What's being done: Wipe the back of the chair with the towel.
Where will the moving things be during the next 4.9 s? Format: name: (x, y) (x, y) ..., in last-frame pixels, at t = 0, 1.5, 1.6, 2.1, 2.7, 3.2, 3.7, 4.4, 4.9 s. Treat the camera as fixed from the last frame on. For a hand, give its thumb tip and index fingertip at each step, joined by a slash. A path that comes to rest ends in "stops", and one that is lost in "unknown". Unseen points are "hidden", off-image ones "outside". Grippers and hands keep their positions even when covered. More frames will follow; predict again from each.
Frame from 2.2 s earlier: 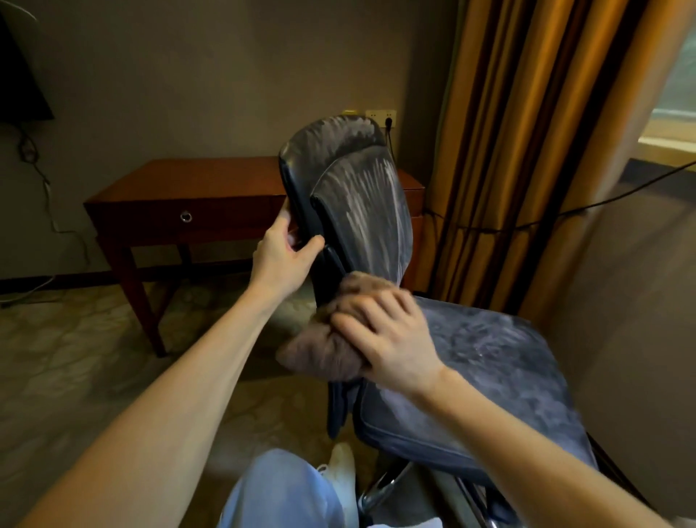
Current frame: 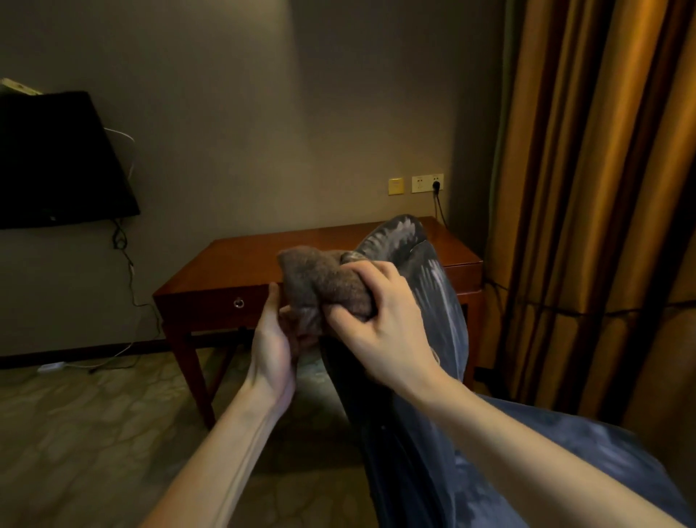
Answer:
brown towel: (324, 285) (354, 274) (349, 267) (375, 262) (372, 243) (439, 248) (380, 242) (384, 227) (368, 234)
black leather swivel chair: (413, 392) (422, 422) (419, 413) (429, 425) (414, 400) (418, 400) (404, 387) (404, 376) (404, 370)
left hand: (286, 271)/(310, 290) (363, 337)/(371, 316) (363, 343)/(366, 316) (382, 324)/(378, 286) (380, 333)/(383, 275) (386, 281)/(374, 265) (371, 287)/(378, 265) (378, 283)/(382, 268) (373, 286)/(377, 264)
right hand: (332, 307)/(336, 275) (352, 282)/(356, 261) (351, 275)/(355, 258) (373, 262)/(378, 252) (368, 255)/(378, 238) (447, 205)/(448, 204) (381, 255)/(387, 233) (375, 231)/(390, 216) (367, 234)/(372, 226)

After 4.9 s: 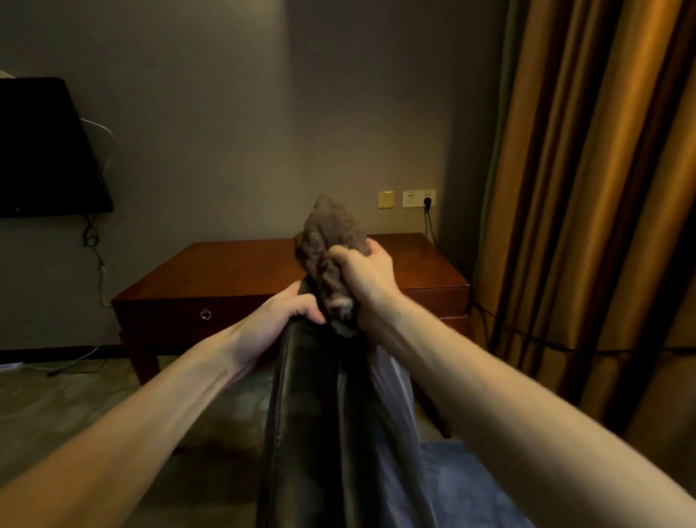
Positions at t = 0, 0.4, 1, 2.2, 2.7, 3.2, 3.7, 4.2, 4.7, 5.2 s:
brown towel: (329, 256) (344, 246) (353, 291) outside outside outside (333, 406) outside (307, 364) outside
black leather swivel chair: (353, 430) (347, 394) (371, 472) outside outside outside outside (379, 496) (383, 509) (390, 501)
left hand: (322, 323)/(336, 292) (316, 326)/(335, 282) (328, 297)/(331, 311) (286, 311)/(307, 303) (301, 342)/(297, 318) (267, 395)/(290, 358) (267, 355)/(275, 323) (263, 332)/(270, 303) (263, 352)/(271, 316) (274, 355)/(273, 317)
right hand: (327, 255)/(335, 246) (343, 240)/(353, 239) (344, 291)/(347, 270) outside/(406, 461) outside/(448, 527) outside (309, 467)/(328, 367) outside/(384, 505) (308, 411)/(311, 308) outside/(400, 527)

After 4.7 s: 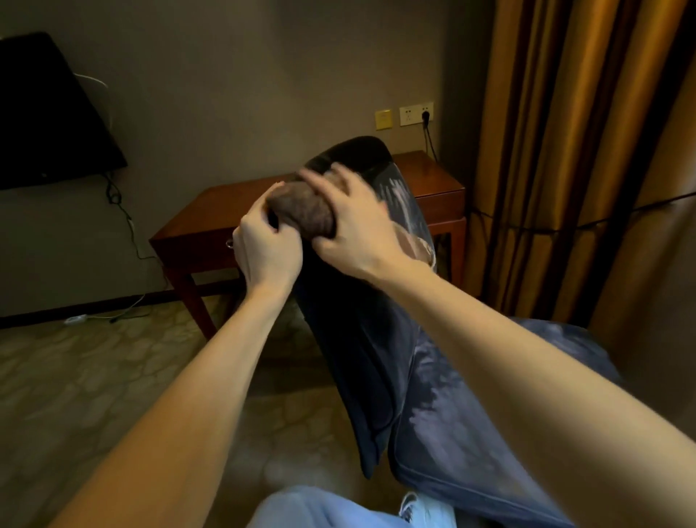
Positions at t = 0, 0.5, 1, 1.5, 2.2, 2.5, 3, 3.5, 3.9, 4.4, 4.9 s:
brown towel: (310, 210) (401, 346) (377, 317) (422, 384) (412, 415) (414, 401) (416, 322) (356, 168) (374, 262) (369, 204) (372, 276)
black leather swivel chair: (375, 305) (378, 297) (393, 309) (392, 307) (379, 306) (383, 298) (380, 292) (379, 304) (373, 292) (373, 285) (372, 273)
left hand: (278, 205)/(280, 185) (285, 202)/(281, 182) (293, 213)/(285, 189) (293, 212)/(288, 184) (319, 296)/(292, 306) (319, 294)/(294, 308) (322, 290)/(312, 298) (302, 180)/(288, 163) (310, 198)/(301, 169) (312, 193)/(291, 180) (309, 194)/(292, 166)
right hand: (315, 241)/(307, 171) (401, 376)/(393, 331) (361, 350)/(366, 304) (415, 395)/(422, 365) (406, 412)/(411, 411) (410, 396)/(411, 388) (417, 309)/(412, 303) (338, 180)/(368, 147) (362, 280)/(377, 251) (361, 227)/(378, 182) (369, 311)/(373, 266)

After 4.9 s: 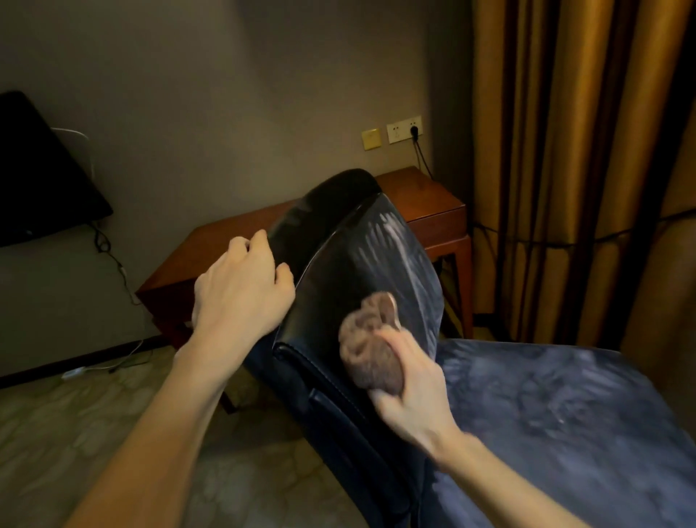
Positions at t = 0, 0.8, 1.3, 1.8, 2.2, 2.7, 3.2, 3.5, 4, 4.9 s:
brown towel: (371, 345) (351, 259) (411, 184) (371, 288) (388, 319) (380, 321) (308, 275) (366, 236) (405, 199) (416, 196)
black leather swivel chair: (370, 343) (371, 302) (371, 284) (385, 296) (368, 346) (343, 371) (319, 349) (333, 328) (334, 325) (333, 331)
left hand: (285, 257)/(263, 223) (320, 196)/(305, 196) (333, 188)/(315, 185) (349, 191)/(322, 186) (326, 209)/(287, 212) (296, 218)/(257, 218) (284, 217)/(257, 210) (303, 208)/(278, 194) (306, 212)/(277, 196) (319, 248)/(274, 197)
right hand: (370, 392)/(370, 331) (339, 288)/(339, 241) (402, 195)/(412, 177) (375, 312)/(372, 267) (388, 351)/(387, 291) (379, 353)/(383, 290) (309, 302)/(305, 256) (369, 256)/(368, 219) (396, 209)/(404, 186) (410, 212)/(439, 151)

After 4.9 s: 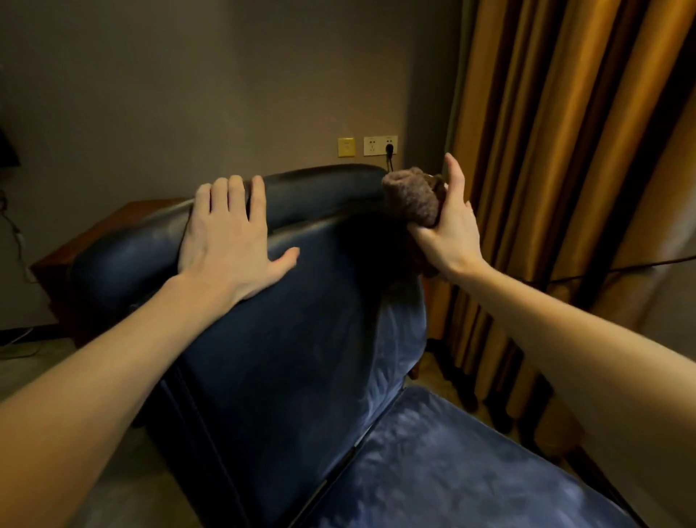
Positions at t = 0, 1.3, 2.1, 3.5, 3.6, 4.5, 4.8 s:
brown towel: (413, 205) (397, 240) (389, 281) (401, 271) (397, 277) (398, 274) (286, 398)
left hand: (297, 245)/(250, 174) (299, 245)/(255, 187) (305, 243)/(260, 181) (307, 240)/(262, 180) (306, 238)/(261, 182) (273, 326)/(274, 261) (269, 306)/(268, 254)
right hand: (404, 222)/(446, 160) (393, 233)/(439, 222) (390, 304)/(416, 255) (391, 289)/(407, 255) (384, 293)/(410, 265) (392, 291)/(411, 250) (269, 423)/(288, 384)

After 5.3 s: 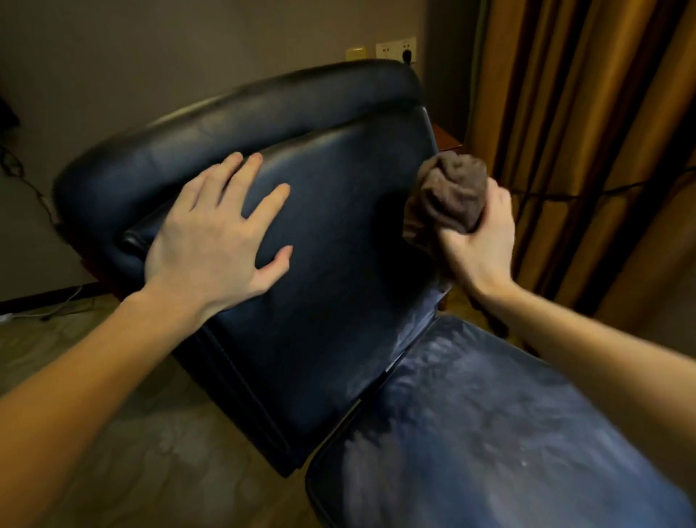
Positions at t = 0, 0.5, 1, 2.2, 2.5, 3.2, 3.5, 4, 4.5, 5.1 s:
brown towel: (447, 201) (431, 241) (420, 302) (479, 249) (425, 272) (475, 267) (453, 279) (379, 383) (456, 283) (432, 343)
black leather swivel chair: (321, 278) (329, 259) (334, 266) (339, 269) (337, 258) (341, 257) (339, 252) (337, 260) (331, 261) (344, 258)
left hand: (286, 239)/(274, 177) (286, 234)/(273, 178) (291, 235)/(277, 175) (293, 234)/(277, 176) (293, 230)/(278, 174) (299, 231)/(281, 176) (299, 229)/(281, 175) (327, 324)/(330, 273) (325, 333)/(340, 279) (332, 332)/(349, 275)
right hand: (440, 229)/(461, 191) (419, 250)/(434, 233) (413, 305)/(429, 279) (470, 263)/(490, 229) (412, 283)/(427, 263) (468, 270)/(486, 243) (440, 282)/(449, 267) (371, 377)/(378, 370) (449, 288)/(466, 268) (428, 344)/(431, 324)

